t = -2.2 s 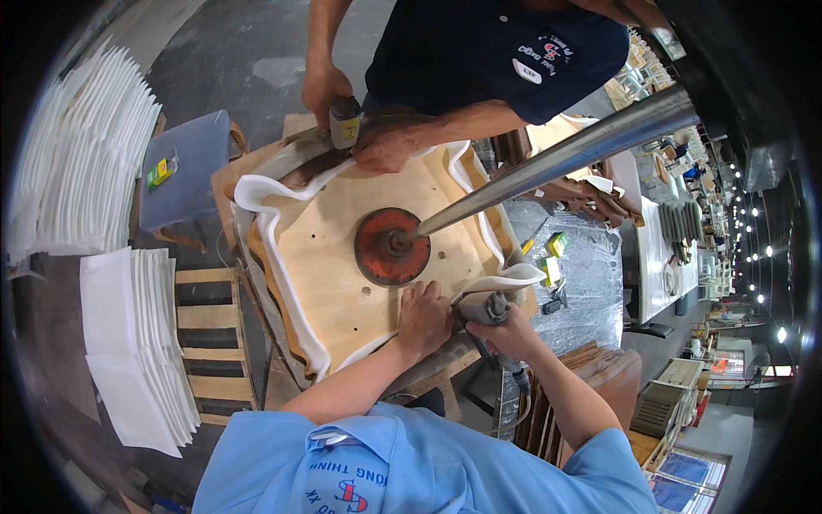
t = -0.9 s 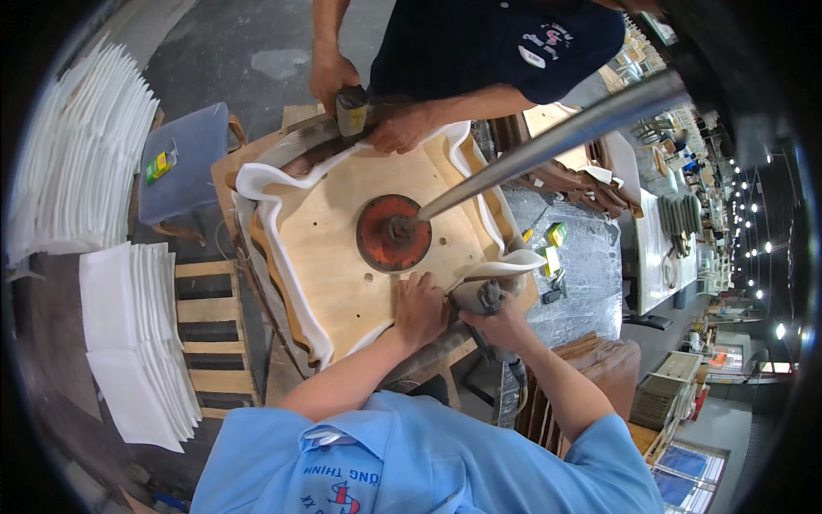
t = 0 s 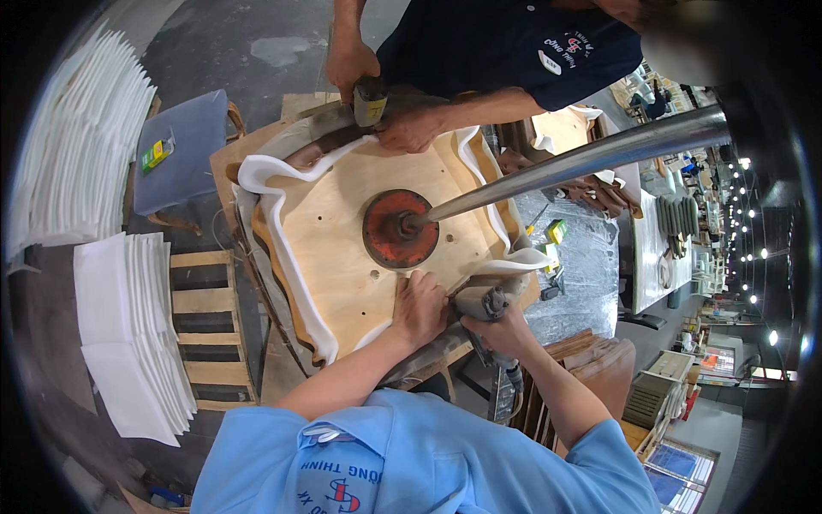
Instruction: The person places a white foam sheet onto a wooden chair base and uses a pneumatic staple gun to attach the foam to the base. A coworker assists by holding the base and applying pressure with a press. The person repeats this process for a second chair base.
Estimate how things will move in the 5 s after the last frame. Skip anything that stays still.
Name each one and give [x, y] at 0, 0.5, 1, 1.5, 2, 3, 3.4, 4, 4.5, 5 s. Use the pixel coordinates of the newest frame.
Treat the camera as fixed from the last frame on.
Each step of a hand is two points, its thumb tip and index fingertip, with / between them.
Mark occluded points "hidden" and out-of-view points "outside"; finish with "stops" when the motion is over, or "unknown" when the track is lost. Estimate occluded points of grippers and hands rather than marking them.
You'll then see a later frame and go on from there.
gray pneumatic staple gun: [480, 305] [488, 307] [475, 313] [484, 319] [476, 320] [467, 320] [468, 315] [463, 314] [466, 329] [479, 339]
left hand: [444, 303]/[441, 301] [439, 305]/[430, 301] [438, 306]/[436, 304] [433, 314]/[422, 307] [435, 309]/[429, 307] [431, 309]/[427, 307] [425, 305]/[423, 304] [425, 298]/[425, 295] [299, 318]/[300, 308] [330, 345]/[335, 324]
right hand: [464, 319]/[470, 309] [469, 323]/[474, 310] [459, 327]/[463, 311] [466, 334]/[469, 320] [456, 334]/[461, 321] [448, 335]/[454, 321] [450, 331]/[456, 317] [445, 330]/[450, 317] [441, 346]/[452, 319] [465, 346]/[488, 315]

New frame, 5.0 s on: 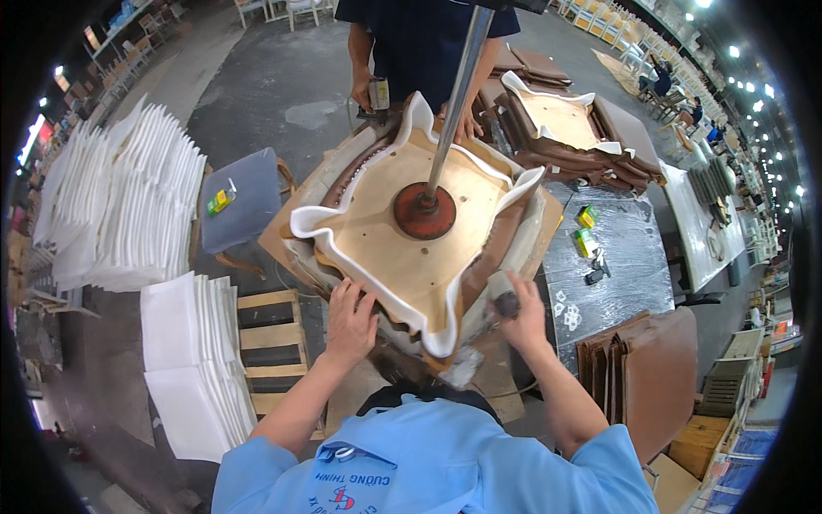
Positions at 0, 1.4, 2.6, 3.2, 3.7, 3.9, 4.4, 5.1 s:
gray pneumatic staple gun: [503, 297] [496, 341] [509, 302] [500, 292] [504, 285] [505, 291] [498, 293] [492, 316]
left hand: [370, 317]/[372, 294] [462, 317]/[452, 310] [473, 299]/[464, 302] [474, 297]/[468, 298] [473, 297]/[468, 300] [472, 293]/[467, 296] [471, 299]/[467, 301] [409, 320]/[404, 312]
right hand: [492, 307]/[505, 273] [478, 347]/[495, 319] [492, 313]/[495, 309] [485, 302]/[490, 303] [487, 297]/[493, 297] [487, 300]/[493, 300] [480, 303]/[488, 300] [470, 324]/[484, 311]

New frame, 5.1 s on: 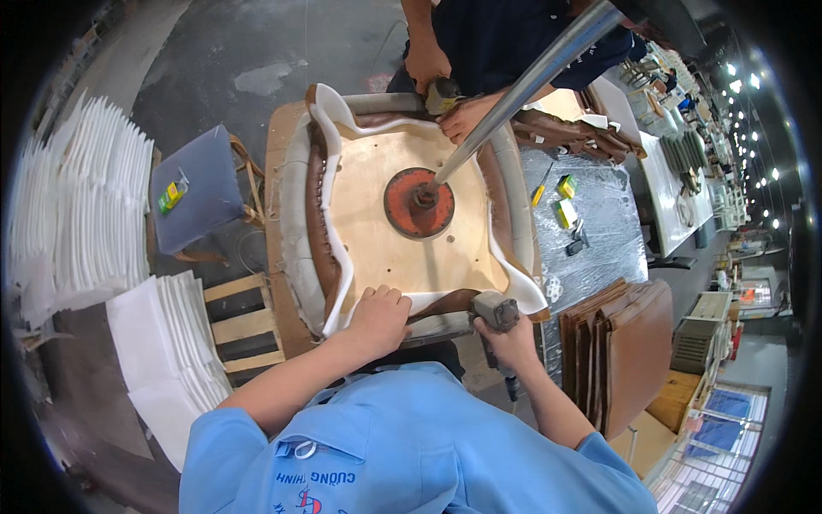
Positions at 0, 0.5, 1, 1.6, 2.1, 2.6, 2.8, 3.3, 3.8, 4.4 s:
gray pneumatic staple gun: [496, 312] [479, 319] [475, 336] [428, 319] [422, 312] [485, 336] [485, 328] [483, 307] [480, 298] [477, 299]
left hand: [409, 322]/[402, 312] [376, 316]/[368, 308] [385, 309]/[374, 309] [393, 307]/[385, 310] [395, 306]/[387, 305] [446, 314]/[445, 294] [448, 313]/[447, 295] [451, 303]/[452, 290] [446, 302]/[447, 287] [440, 301]/[437, 293]
right hand: [475, 322]/[487, 306] [462, 329]/[476, 308] [448, 347]/[462, 332] [403, 324]/[409, 326] [398, 320]/[410, 322] [461, 336]/[468, 332] [463, 331]/[471, 329] [463, 315]/[471, 314] [462, 304]/[471, 303] [457, 307]/[465, 306]

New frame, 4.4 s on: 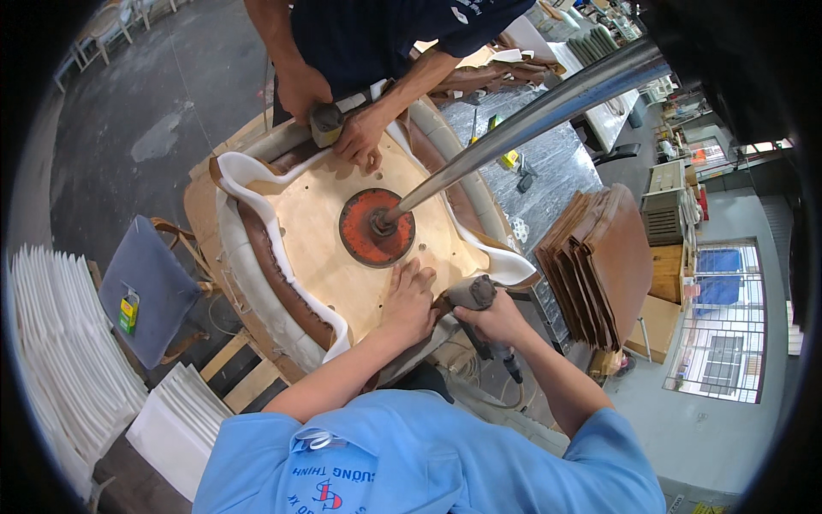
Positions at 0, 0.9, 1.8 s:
gray pneumatic staple gun: [470, 294] [460, 303] [450, 310]
left hand: [434, 307]/[428, 300] [427, 309]/[422, 302] [415, 310]/[411, 310]
right hand: [455, 311]/[460, 303] [443, 321]/[450, 313] [435, 325]/[436, 317]

